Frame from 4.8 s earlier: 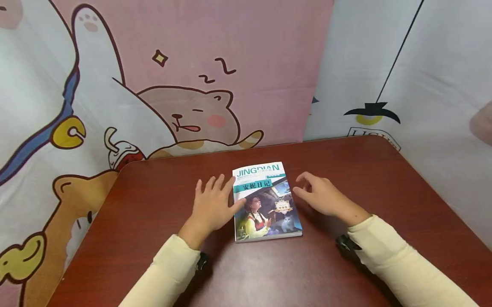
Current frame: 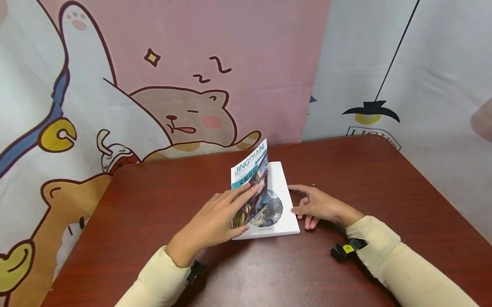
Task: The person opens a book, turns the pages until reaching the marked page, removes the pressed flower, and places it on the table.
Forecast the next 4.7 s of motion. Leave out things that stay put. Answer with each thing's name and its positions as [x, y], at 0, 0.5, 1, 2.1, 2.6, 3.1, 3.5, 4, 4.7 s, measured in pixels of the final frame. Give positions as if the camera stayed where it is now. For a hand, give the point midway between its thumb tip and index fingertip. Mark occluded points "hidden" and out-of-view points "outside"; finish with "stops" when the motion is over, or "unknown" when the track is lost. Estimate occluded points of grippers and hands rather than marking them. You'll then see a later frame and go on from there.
paperback book with teal and white illustrated cover: [260, 195] [259, 197] [257, 197] [252, 197] [244, 196] [240, 195] stops
left hand: [259, 208] [246, 207] [244, 213] [219, 215] [205, 220] [205, 223] [207, 226] [213, 222] [263, 212]

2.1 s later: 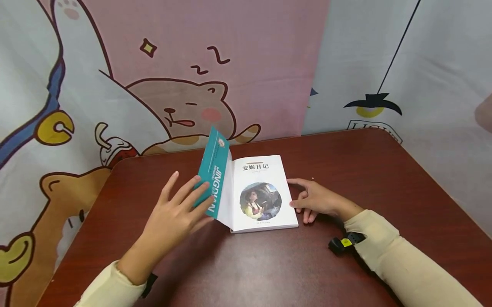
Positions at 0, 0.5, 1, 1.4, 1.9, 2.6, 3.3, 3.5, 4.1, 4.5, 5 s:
paperback book with teal and white illustrated cover: [251, 191] [243, 190] [239, 189] [237, 188] stops
left hand: [217, 209] [204, 214] [204, 217] [206, 220] [212, 216] [262, 206] [266, 211] [266, 210] unknown

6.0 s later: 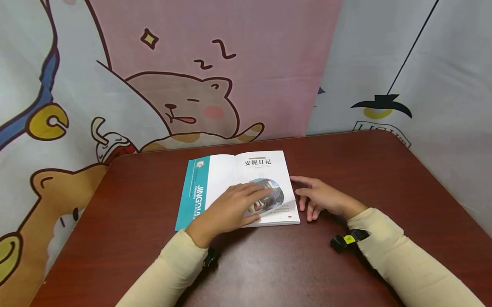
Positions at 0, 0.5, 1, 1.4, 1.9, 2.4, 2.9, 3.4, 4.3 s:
left hand: [272, 205] [270, 198] [269, 199] [267, 199] [265, 198] [265, 200] [259, 201] [256, 200] [253, 196]

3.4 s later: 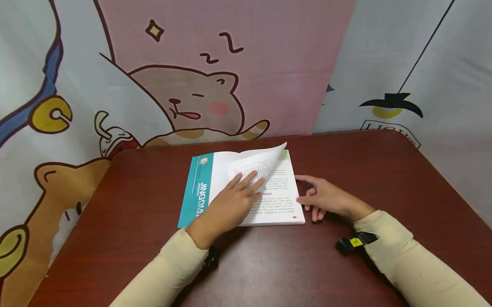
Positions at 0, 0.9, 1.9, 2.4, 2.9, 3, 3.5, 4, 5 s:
left hand: [261, 199] [258, 195] [251, 191] [249, 191] [248, 191] [248, 191] [246, 195] [249, 196] [252, 195]

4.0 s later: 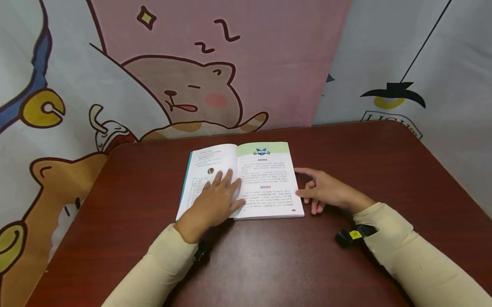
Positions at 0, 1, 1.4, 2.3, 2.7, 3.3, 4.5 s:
left hand: [248, 190] [251, 189] [252, 192] [273, 204] [273, 203] unknown

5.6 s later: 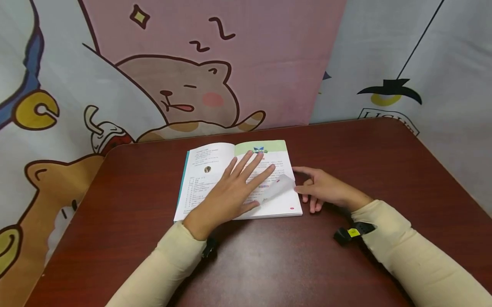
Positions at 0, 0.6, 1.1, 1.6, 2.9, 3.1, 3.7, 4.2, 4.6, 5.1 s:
left hand: [271, 188] [269, 188] [268, 195] [266, 192] [257, 185] [255, 182] [249, 178] [247, 179] [245, 179] [241, 180]

